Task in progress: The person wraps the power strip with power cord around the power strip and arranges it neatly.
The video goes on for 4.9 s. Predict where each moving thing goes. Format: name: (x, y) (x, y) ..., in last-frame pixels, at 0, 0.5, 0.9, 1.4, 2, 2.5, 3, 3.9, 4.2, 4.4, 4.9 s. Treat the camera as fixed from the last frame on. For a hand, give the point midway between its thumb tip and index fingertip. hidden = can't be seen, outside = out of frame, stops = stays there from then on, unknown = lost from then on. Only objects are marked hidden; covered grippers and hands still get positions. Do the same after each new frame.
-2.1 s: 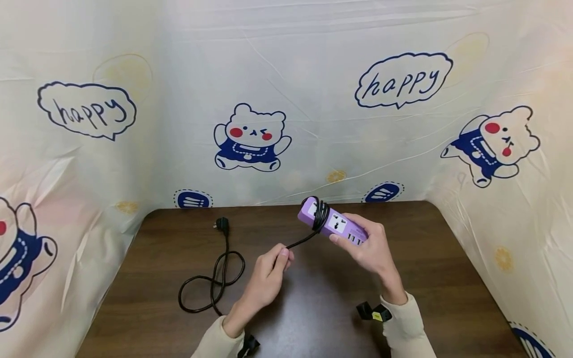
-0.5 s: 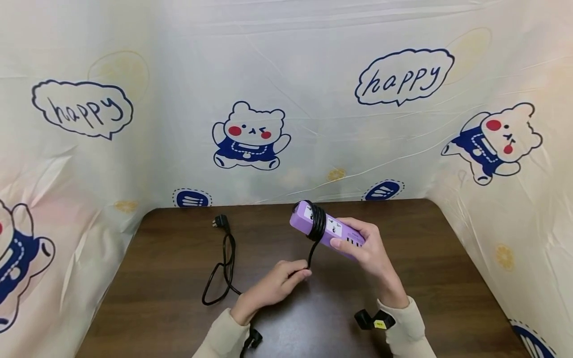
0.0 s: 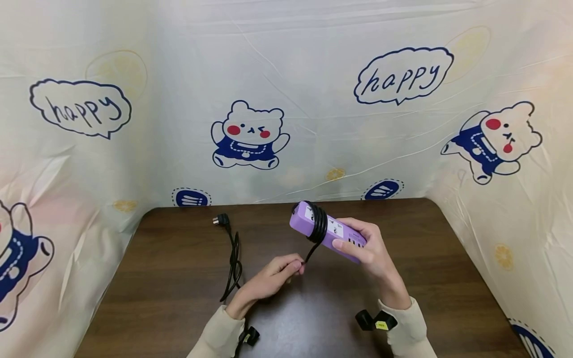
purple power strip with black cord: (327, 230) (324, 234) (319, 239) (309, 248) (296, 268) (292, 273) (292, 277) (291, 265) (295, 259) (296, 253) (304, 242)
left hand: (293, 270) (283, 264) (284, 258) (277, 255) (271, 243) (262, 239) (261, 241) (269, 251) (273, 253) (275, 254) (276, 257)
right hand: (326, 234) (322, 240) (318, 246) (307, 257) (291, 274) (288, 279) (287, 285) (289, 275) (292, 267) (293, 260) (300, 249)

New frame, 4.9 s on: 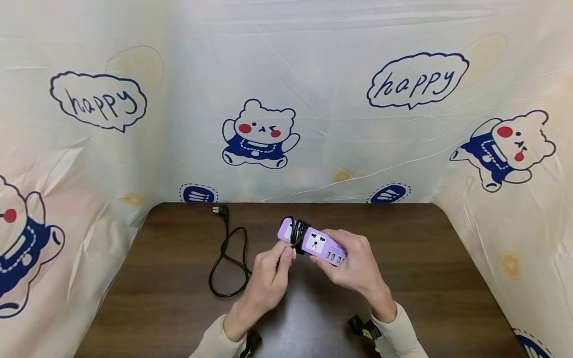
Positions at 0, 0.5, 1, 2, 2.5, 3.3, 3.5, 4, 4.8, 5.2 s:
purple power strip with black cord: (312, 242) (346, 220) (344, 218) (337, 231) (329, 241) (331, 239) (330, 239) (312, 254) (300, 276) (299, 277)
left hand: (284, 256) (297, 272) (304, 281) (305, 282) (294, 271) (284, 262) (283, 262) (269, 254) (272, 242) (268, 241)
right hand: (306, 249) (339, 229) (338, 226) (333, 235) (325, 245) (327, 243) (327, 244) (309, 260) (295, 280) (294, 283)

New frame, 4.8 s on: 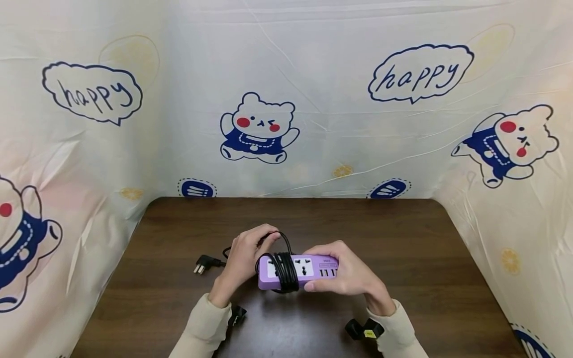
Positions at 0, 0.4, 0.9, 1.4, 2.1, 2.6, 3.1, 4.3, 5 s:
purple power strip with black cord: (298, 271) (297, 272) (295, 275) (290, 269) (297, 250) (302, 241) (308, 233) (342, 216) (328, 228)
left hand: (271, 237) (267, 236) (269, 241) (275, 246) (281, 247) (280, 249) (280, 248) (293, 271) (295, 273)
right hand: (294, 275) (293, 279) (290, 281) (289, 277) (294, 258) (297, 250) (304, 239) (335, 224) (324, 236)

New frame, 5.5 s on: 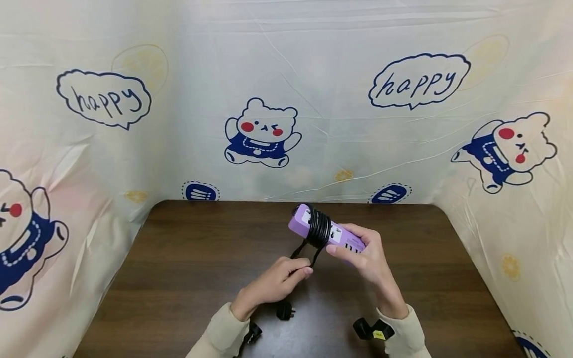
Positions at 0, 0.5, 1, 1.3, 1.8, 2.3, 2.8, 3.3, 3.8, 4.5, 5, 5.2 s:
purple power strip with black cord: (328, 232) (319, 244) (320, 241) (313, 249) (309, 256) (310, 259) (303, 271) (300, 277) (297, 273) (297, 257) (309, 240) (318, 235)
left hand: (298, 276) (291, 267) (295, 265) (282, 257) (277, 255) (273, 251) (267, 241) (267, 237) (265, 240) (271, 252) stops
right hand: (323, 240) (316, 251) (316, 248) (309, 255) (310, 263) (315, 269) (307, 279) (301, 284) (299, 283) (298, 268) (310, 252) (316, 249)

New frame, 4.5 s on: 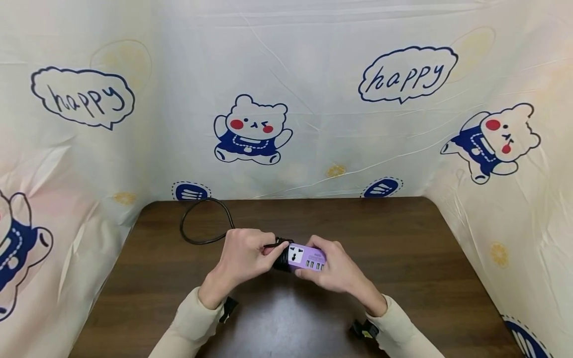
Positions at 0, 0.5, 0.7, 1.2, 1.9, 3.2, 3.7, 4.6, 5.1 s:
purple power strip with black cord: (292, 255) (304, 237) (312, 231) (319, 224) (317, 224) (322, 230) (316, 237) (303, 252) (295, 265)
left hand: (265, 251) (268, 249) (264, 249) (258, 256) (263, 283) (269, 292) (273, 290) (278, 265) (268, 248)
right hand: (293, 266) (304, 249) (311, 245) (317, 235) (314, 235) (322, 239) (316, 246) (305, 261) (300, 275)

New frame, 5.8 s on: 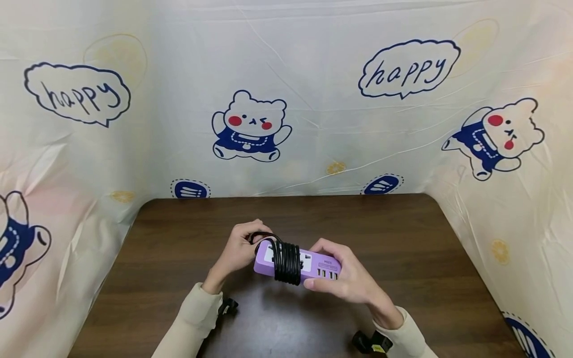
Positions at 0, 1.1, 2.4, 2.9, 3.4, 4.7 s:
purple power strip with black cord: (297, 265) (294, 274) (293, 264) (293, 258) (302, 241) (324, 213)
left hand: (265, 238) (281, 239) (285, 248) (284, 251) (285, 247) (285, 264)
right hand: (298, 273) (293, 285) (290, 271) (291, 265) (299, 249) (319, 222)

